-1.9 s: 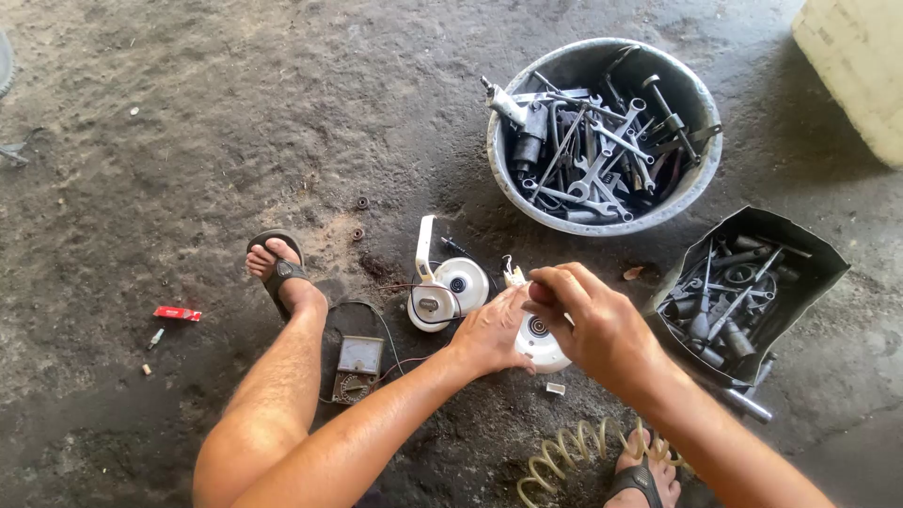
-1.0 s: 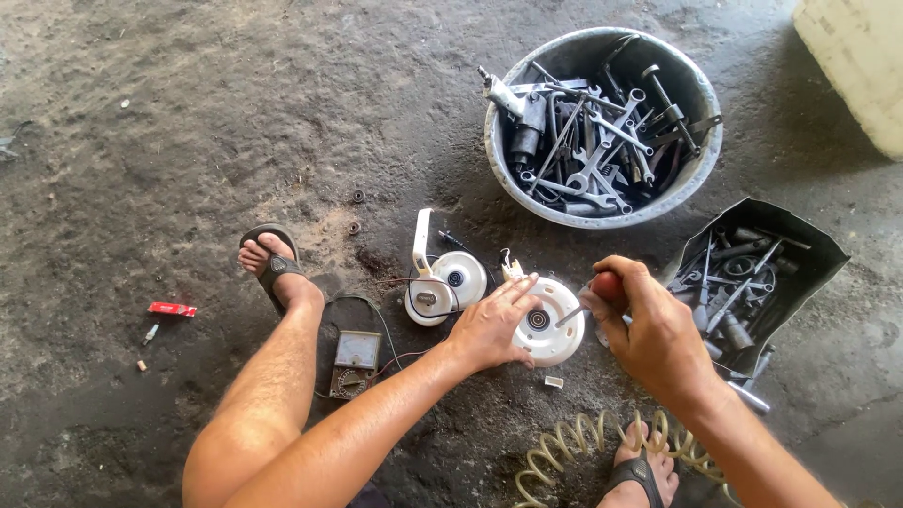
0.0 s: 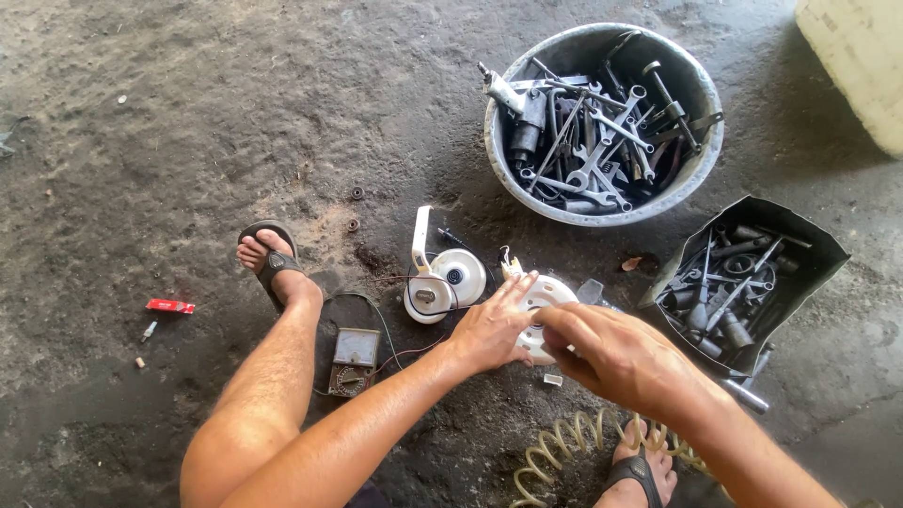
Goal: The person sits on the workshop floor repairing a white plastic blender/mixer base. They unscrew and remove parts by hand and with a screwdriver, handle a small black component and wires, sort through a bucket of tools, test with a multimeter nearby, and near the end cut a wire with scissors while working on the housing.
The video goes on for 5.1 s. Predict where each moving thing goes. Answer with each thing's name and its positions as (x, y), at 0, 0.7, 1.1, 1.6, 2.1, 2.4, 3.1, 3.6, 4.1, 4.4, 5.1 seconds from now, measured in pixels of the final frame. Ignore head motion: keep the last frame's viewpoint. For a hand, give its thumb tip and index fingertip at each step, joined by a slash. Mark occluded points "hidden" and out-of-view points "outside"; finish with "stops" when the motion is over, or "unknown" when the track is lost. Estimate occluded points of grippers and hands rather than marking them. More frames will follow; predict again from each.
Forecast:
white plastic kettle body: (543, 315) (542, 321) (544, 320) (544, 321) (545, 320) (544, 323) (545, 324) (546, 323) (539, 321) (536, 324) (542, 343)
red-handled screwdriver: hidden (578, 326) (583, 312) (590, 308) (586, 314) (579, 312) (591, 320) (650, 317) (669, 386) (670, 390) (671, 398)
left hand: (527, 365)/(537, 309) (529, 365)/(557, 316) (529, 366)/(554, 316) (529, 368)/(557, 320) (530, 367)/(555, 319) (531, 370)/(559, 318) (532, 372)/(559, 320) (533, 371)/(558, 320) (512, 281)/(500, 272) (490, 283)/(495, 292) (530, 359)/(539, 325)
right hand: (549, 354)/(542, 317) (565, 334)/(566, 288) (563, 319)/(592, 298) (568, 320)/(580, 296) (567, 329)/(581, 308) (564, 330)/(566, 310) (563, 332)/(573, 317) (617, 316)/(629, 308) (653, 393)/(655, 374) (594, 305)/(589, 306) (568, 341)/(565, 340)

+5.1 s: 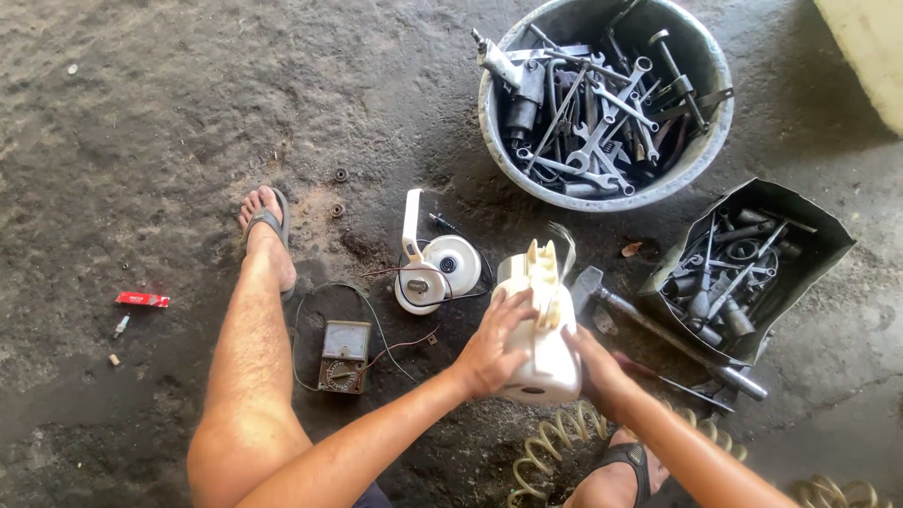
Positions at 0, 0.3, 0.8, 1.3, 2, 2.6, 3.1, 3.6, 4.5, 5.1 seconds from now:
white plastic kettle body: (536, 327) (517, 327) (517, 338) stops
left hand: (524, 349)/(534, 313) (521, 356)/(520, 327) (518, 375)/(513, 354) (481, 336)/(489, 308) (491, 331)/(499, 323) (504, 327)/(511, 319) (505, 341)/(511, 321) (497, 348)/(508, 332) (496, 346)/(499, 328) (500, 342)/(497, 323)
right hand: (564, 329)/(560, 324) (526, 349)/(554, 312) (546, 294)/(538, 308) (509, 373)/(505, 359) (517, 368)/(498, 364) (515, 365)/(503, 365) (509, 366)/(504, 365) (500, 369)/(505, 372) (496, 376)/(496, 369) (499, 377)/(498, 366)

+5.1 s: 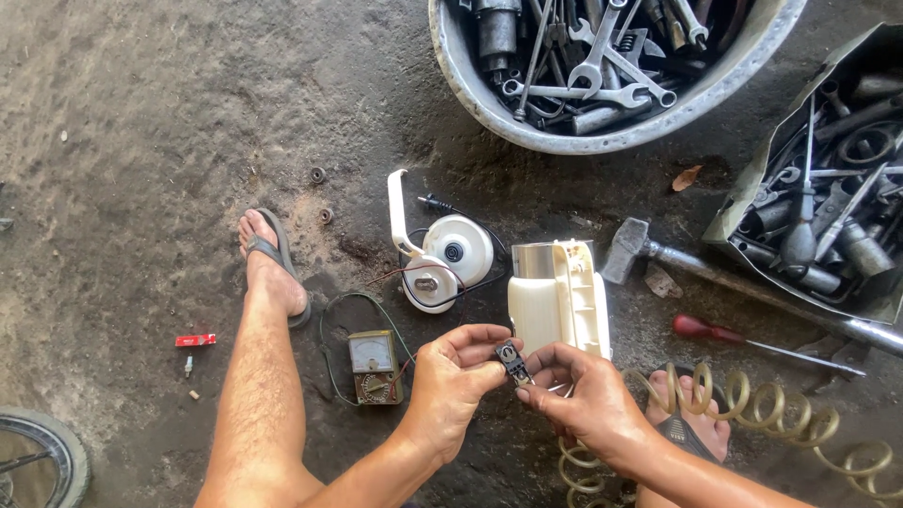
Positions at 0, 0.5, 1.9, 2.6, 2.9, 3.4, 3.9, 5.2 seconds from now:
small black switch component: (512, 363) (516, 365) (520, 363) (523, 365) (540, 368) (551, 381) (560, 396) (565, 406)
left hand: (508, 366)/(508, 333) (507, 373)/(510, 339) (501, 356)/(509, 348) (497, 354)/(513, 349) (524, 377)/(534, 343) (534, 392)/(528, 364) (538, 402)/(538, 378) (544, 412)/(544, 393)
right hand: (522, 395)/(524, 375) (525, 394)/(527, 376) (539, 382)/(525, 374) (541, 381)/(526, 378) (567, 365)/(534, 374) (573, 367)/(540, 384) (576, 371)/(538, 398) (580, 377)/(540, 405)

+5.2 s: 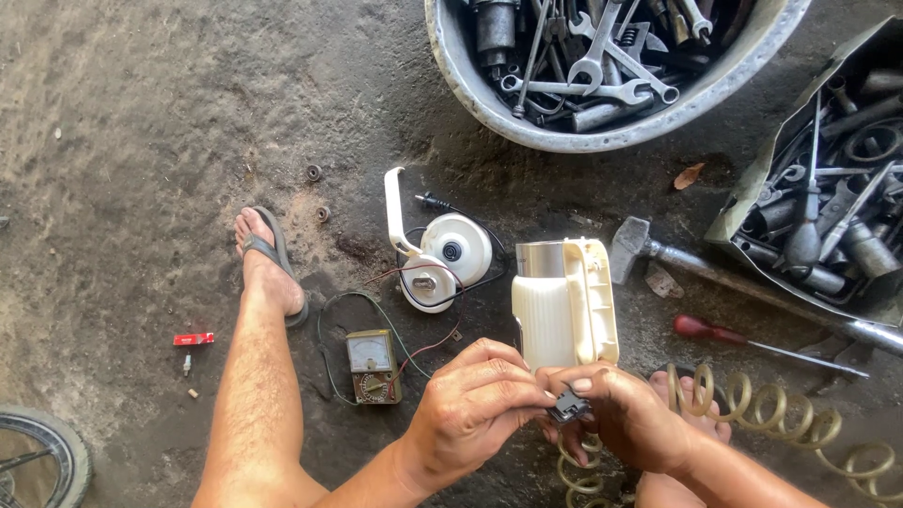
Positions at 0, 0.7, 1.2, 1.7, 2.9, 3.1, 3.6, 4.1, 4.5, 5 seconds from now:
small black switch component: (569, 405) (555, 394) (556, 382) (544, 354) (533, 354) (533, 354) (532, 352) (535, 362) stops
left hand: (547, 412)/(547, 394) (532, 393)/(537, 375) (530, 386)/(538, 364) (524, 373)/(524, 355) (518, 365)/(517, 357) (517, 361)/(517, 354) (512, 359)/(513, 347) (520, 372)/(523, 345) (526, 375)/(530, 349) (524, 372)/(530, 346)
right hand: (584, 374)/(544, 402) (573, 376)/(551, 404) (566, 359)/(546, 390) (563, 360)/(552, 345) (553, 344)/(540, 362) (557, 348)/(541, 362) (567, 354)/(534, 343) (560, 369)/(535, 342) (564, 385)/(543, 346) (557, 381)/(537, 336)

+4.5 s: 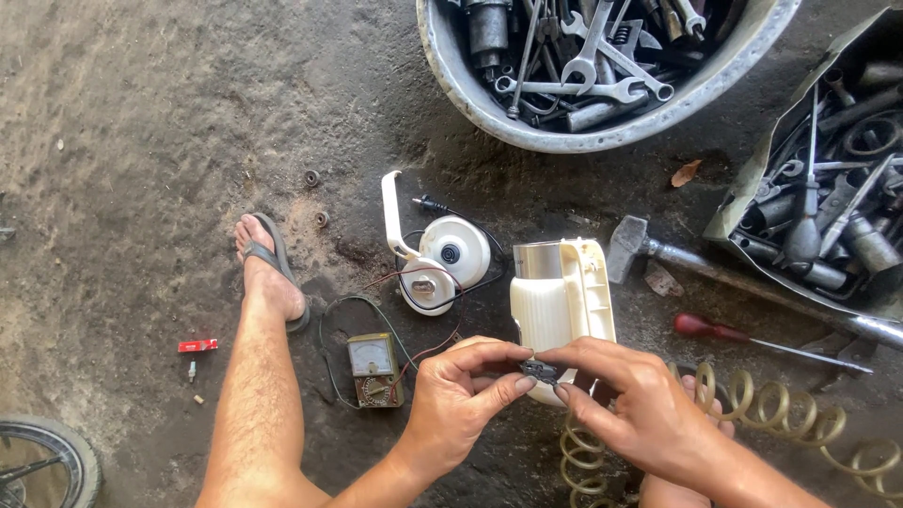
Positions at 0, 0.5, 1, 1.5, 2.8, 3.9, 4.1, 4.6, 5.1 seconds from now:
left hand: (526, 382)/(529, 355) (524, 379)/(530, 352) (521, 375)/(518, 352) (520, 377)/(519, 354) (525, 399)/(524, 363) (532, 403)/(527, 355) (522, 386)/(516, 337) (519, 383)/(510, 336) (518, 384)/(508, 343)
right hand: (565, 392)/(543, 353) (558, 387)/(537, 341) (550, 395)/(544, 360) (550, 394)/(545, 360) (559, 409)/(558, 373) (554, 406)/(563, 374) (548, 403)/(554, 352) (548, 393)/(554, 371) (543, 402)/(547, 366)

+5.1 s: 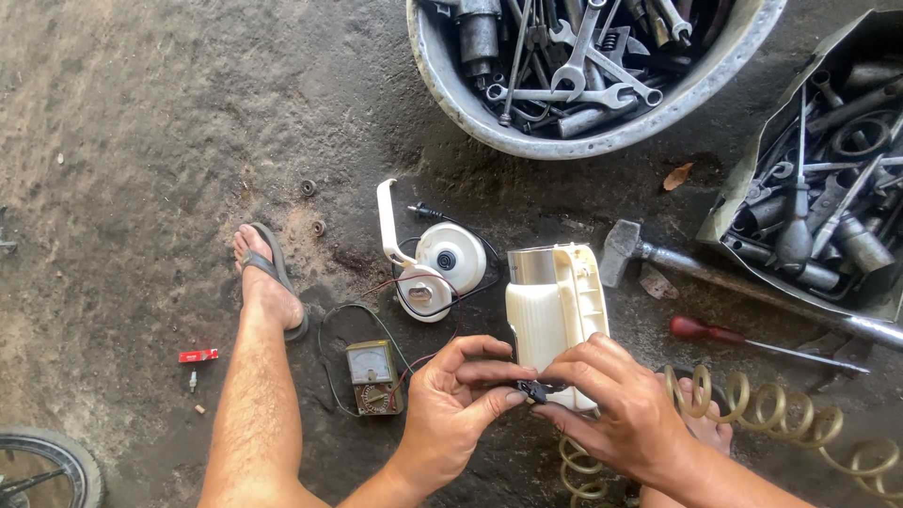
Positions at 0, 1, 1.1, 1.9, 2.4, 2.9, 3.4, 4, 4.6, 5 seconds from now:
small black switch component: (532, 389) (534, 391) (534, 391) (535, 388) (537, 385) (534, 368) (534, 376) stops
left hand: (516, 392)/(505, 351) (516, 393)/(502, 354) (516, 393)/(501, 359) (523, 398)/(511, 367) (524, 392)/(510, 361) (526, 383)/(530, 344) (519, 381)/(519, 358) (527, 392)/(522, 370) stops
right hand: (541, 410)/(545, 374) (545, 410)/(556, 385) (547, 409)/(555, 383) (550, 403)/(554, 377) (543, 401)/(551, 373) (553, 386)/(549, 351) (555, 389)/(543, 364) (557, 415)/(543, 371) (554, 424)/(544, 374) (554, 423)/(545, 371)

